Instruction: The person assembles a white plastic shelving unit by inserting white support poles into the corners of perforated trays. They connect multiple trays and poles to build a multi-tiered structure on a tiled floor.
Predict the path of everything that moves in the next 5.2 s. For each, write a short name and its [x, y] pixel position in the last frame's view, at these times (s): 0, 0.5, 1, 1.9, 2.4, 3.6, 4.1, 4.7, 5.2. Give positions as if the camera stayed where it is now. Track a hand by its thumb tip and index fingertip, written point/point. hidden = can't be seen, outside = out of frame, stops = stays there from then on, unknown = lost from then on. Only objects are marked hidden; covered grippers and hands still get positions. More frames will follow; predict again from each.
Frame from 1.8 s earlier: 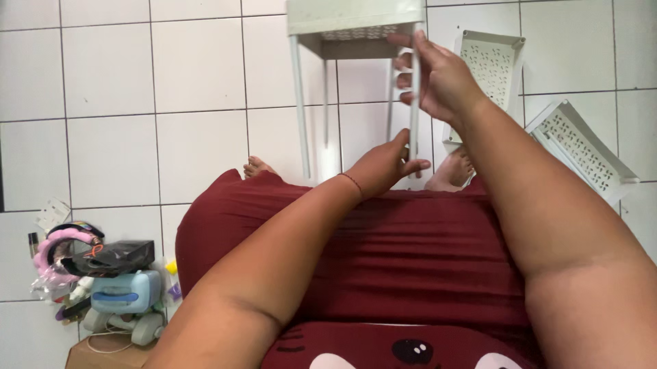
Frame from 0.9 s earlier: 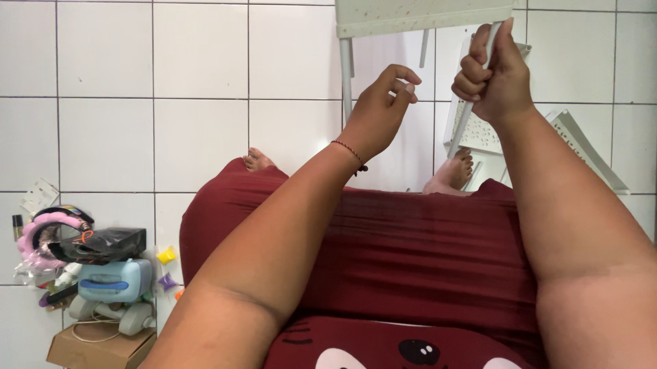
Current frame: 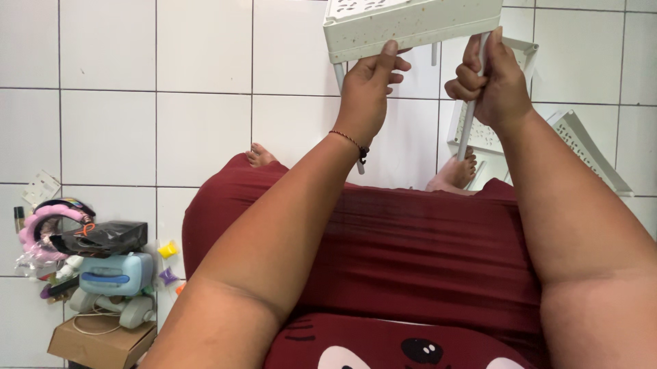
white perforated tray: [411, 23] [405, 27] [361, 76] [415, 58] [390, 72] [377, 63] [375, 55] [375, 78] [358, 104]
white support pole: [473, 97] [470, 99] [440, 129] [438, 147] [423, 125] [450, 116] [469, 103] [454, 124] [507, 77]
white support pole: [347, 108] [347, 103] [351, 170] [360, 169] [356, 172] [359, 173] [378, 172] [342, 174] [376, 141]
white support pole: [365, 69] [370, 73] [395, 124] [391, 120] [390, 117] [397, 124] [395, 111] [372, 142] [415, 142]
white support pole: [433, 52] [441, 58] [443, 68] [502, 66] [454, 84] [433, 65] [436, 50] [418, 62] [405, 71]
left hand: [393, 45]/[405, 61] [436, 81]/[438, 85] [376, 93]/[407, 56] [385, 104]/[401, 72] [378, 104]/[390, 71] [375, 97]/[383, 65] [379, 86]/[379, 49] [379, 93]/[386, 59] [362, 72]/[350, 41]
right hand: [504, 26]/[480, 71] [494, 29]/[473, 69] [400, 82]/[401, 103] [397, 86]/[397, 107] [392, 94]/[404, 90] [395, 93]/[397, 106] [398, 78]/[407, 80] [406, 86]/[398, 108] [425, 60]/[431, 67]

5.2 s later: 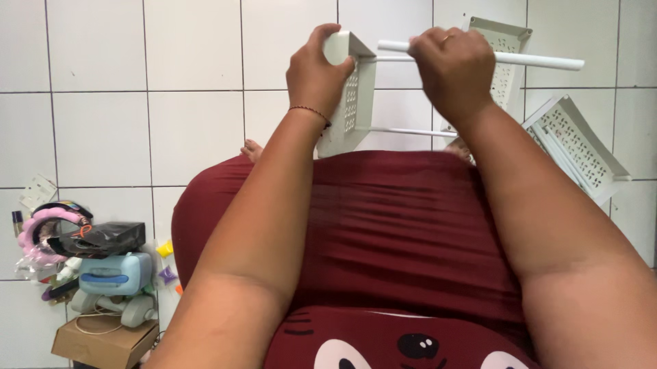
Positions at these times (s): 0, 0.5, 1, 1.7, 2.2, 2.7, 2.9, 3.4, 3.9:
white perforated tray: [349, 94] [310, 47] [339, 41] [356, 32] [399, 40] [414, 50] [408, 45] [457, 58] [395, 39]
white support pole: [483, 55] [490, 35] [494, 80] [518, 71] stops
white support pole: [368, 132] [402, 95] [391, 5] [445, 28] [489, 35] [509, 36] [506, 38] [482, 40] [476, 49]
white support pole: [409, 131] [390, 18] hidden hidden hidden [583, 83] [570, 56] [622, 95] [547, 55]
white support pole: [395, 58] [338, 34] [284, 10] hidden hidden hidden hidden [545, 25] hidden
left hand: [351, 61]/[337, 30] [294, 25]/outside [297, 53]/[300, 55] [335, 51]/[293, 49] [379, 24]/[307, 16] [438, 119]/[427, 61] [426, 106]/[412, 67] [431, 110]/[414, 78] [410, 92]/[393, 58]
right hand: [415, 45]/[422, 53] [478, 46]/[473, 49] [485, 85]/[479, 81] [487, 27]/[486, 17] outside/[488, 44] [512, 4]/[485, 58] [500, 12]/[473, 65] [479, 17]/[469, 68] [452, 14]/[443, 70]

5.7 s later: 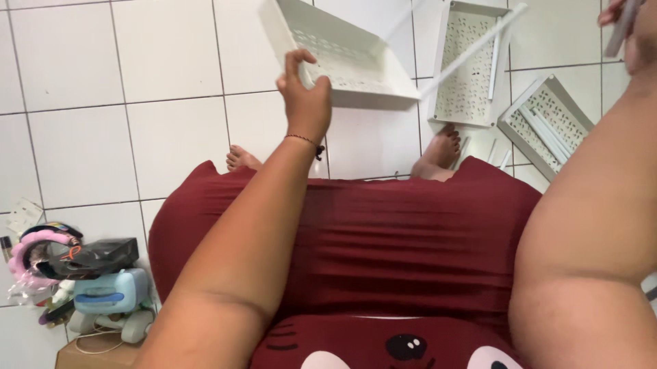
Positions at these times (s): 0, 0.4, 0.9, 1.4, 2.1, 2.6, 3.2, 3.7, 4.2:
white perforated tray: [339, 56] [315, 45] [359, 34] [329, 34] [290, 47] [386, 54] [296, 51] [426, 74] [305, 42]
white support pole: [622, 26] [517, 79] [449, 91] stops
white support pole: [472, 49] [442, 41] [517, 37] [417, 30] [398, 36] [392, 54] [383, 37] [410, 55] [402, 44]
white support pole: [402, 21] [361, 13] [423, 4] [463, 25] [505, 30] [541, 34] [570, 54] [594, 71] hidden
left hand: [324, 79]/[315, 56] [312, 79]/[300, 51] [294, 46]/outside [344, 64]/[312, 64] [349, 75]/[317, 77] [361, 87]/[380, 106] [358, 77]/[335, 80] [378, 86]/[390, 100] [361, 70]/[346, 70]
right hand: outside [513, 92]/[524, 77] [484, 19]/[477, 39] [394, 17]/[396, 65] [363, 32]/[396, 62] [354, 117]/[380, 118] [375, 35]/[386, 45] [398, 85]/[423, 97] [364, 44]/[390, 72]

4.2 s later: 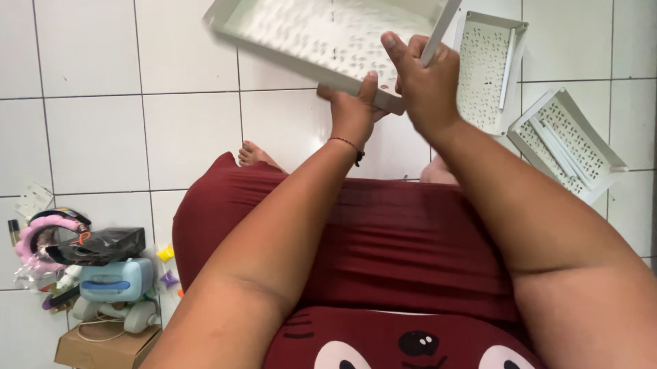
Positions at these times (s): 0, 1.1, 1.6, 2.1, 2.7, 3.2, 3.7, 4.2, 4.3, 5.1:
white perforated tray: [323, 43] [354, 55] [327, 86] [330, 63] [372, 27] [461, 107] [349, 48] [433, 85] [358, 55] [505, 107]
white support pole: [436, 36] [472, 15] [582, 35] [466, 69] stops
white support pole: hidden [511, 10] [423, 25] [440, 23] [486, 21] [414, 36] [434, 40] [412, 43] [434, 41] [432, 56]
left hand: [376, 72]/[360, 72] [368, 86]/[322, 76] [347, 93]/[314, 116] [358, 91]/[326, 94] [363, 57]/[318, 49] [376, 86]/[388, 94] [349, 80]/[293, 68] [360, 85]/[373, 93] [352, 89]/[335, 85] [396, 91]/[398, 111]
right hand: [385, 44]/[408, 72] outside/[458, 40] [577, 33]/[566, 25] [523, 64]/[558, 51] outside/[470, 40] [402, 36]/[397, 76] [384, 53]/[393, 81] [373, 65]/[391, 79] [385, 51]/[404, 49] [394, 109]/[417, 125]

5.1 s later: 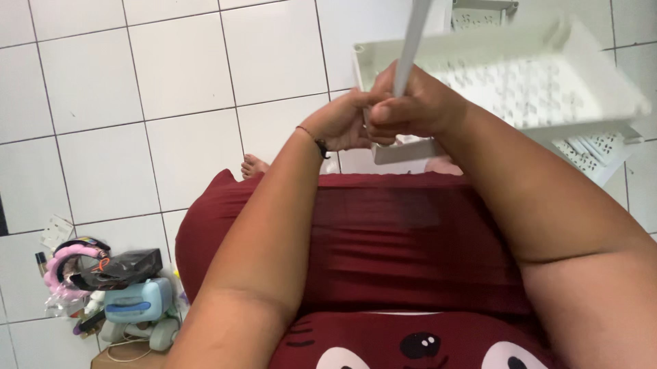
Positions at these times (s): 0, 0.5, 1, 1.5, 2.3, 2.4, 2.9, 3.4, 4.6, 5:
white perforated tray: [498, 90] [346, 46] [362, 114] [343, 113] [344, 113] [345, 116] [351, 105] [367, 62] [442, 53] [446, 65]
white support pole: [451, 82] [451, 82] [451, 82] [451, 82] [451, 82] [451, 82] [449, 86] [538, 35] outside outside
white support pole: [409, 51] [408, 29] [603, 9] [496, 56] [489, 55] stops
left hand: [385, 86]/[389, 106] [355, 82]/[340, 82] [358, 115]/[311, 114] [337, 134]/[294, 110] [326, 139]/[291, 120] [326, 141]/[289, 121] [332, 122]/[301, 109] [354, 99]/[312, 77] [415, 95]/[377, 30] [414, 101]/[374, 42]
right hand: [377, 108]/[405, 121] [385, 31]/[382, 66] outside [488, 110]/[496, 93] [433, 123]/[444, 116] [434, 122]/[445, 117] [440, 110]/[444, 115] [502, 52]/[517, 42] outside outside

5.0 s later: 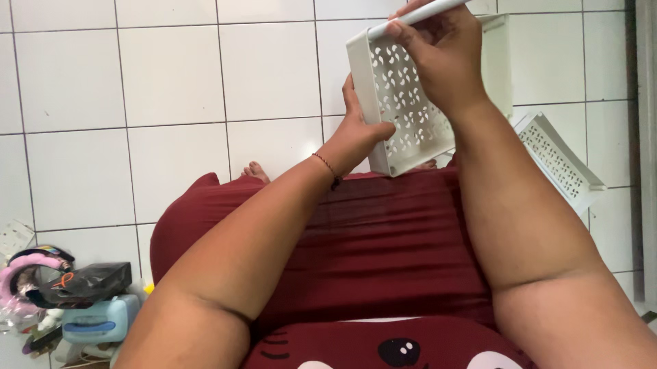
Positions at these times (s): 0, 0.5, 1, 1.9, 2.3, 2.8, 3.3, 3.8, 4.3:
white perforated tray: [421, 97] [429, 114] [416, 127] [391, 85] [352, 109] [333, 116] [348, 96] [409, 37] [374, 13]
white support pole: [421, 14] [407, 16] [389, 24] [299, 5] [296, 13] [307, 15] [292, 5] hidden hidden
white support pole: [464, 93] [464, 93] [464, 93] [464, 93] [464, 93] [464, 93] [451, 81] [606, 28] [532, 2]
left hand: [389, 129]/[354, 69] [389, 140]/[357, 83] [377, 110]/[349, 51] [304, 86]/[284, 29] [296, 127]/[279, 114] [290, 137]/[268, 117] [300, 119]/[297, 120] [313, 66]/[301, 19] [288, 56]/[265, 39]
right hand: [391, 26]/[403, 15] [392, 23]/[394, 22] [358, 56]/[362, 52] [494, 95]/[491, 94] [422, 130]/[411, 137] [425, 155]/[421, 135] [431, 130]/[438, 124] [560, 35]/[540, 32] outside

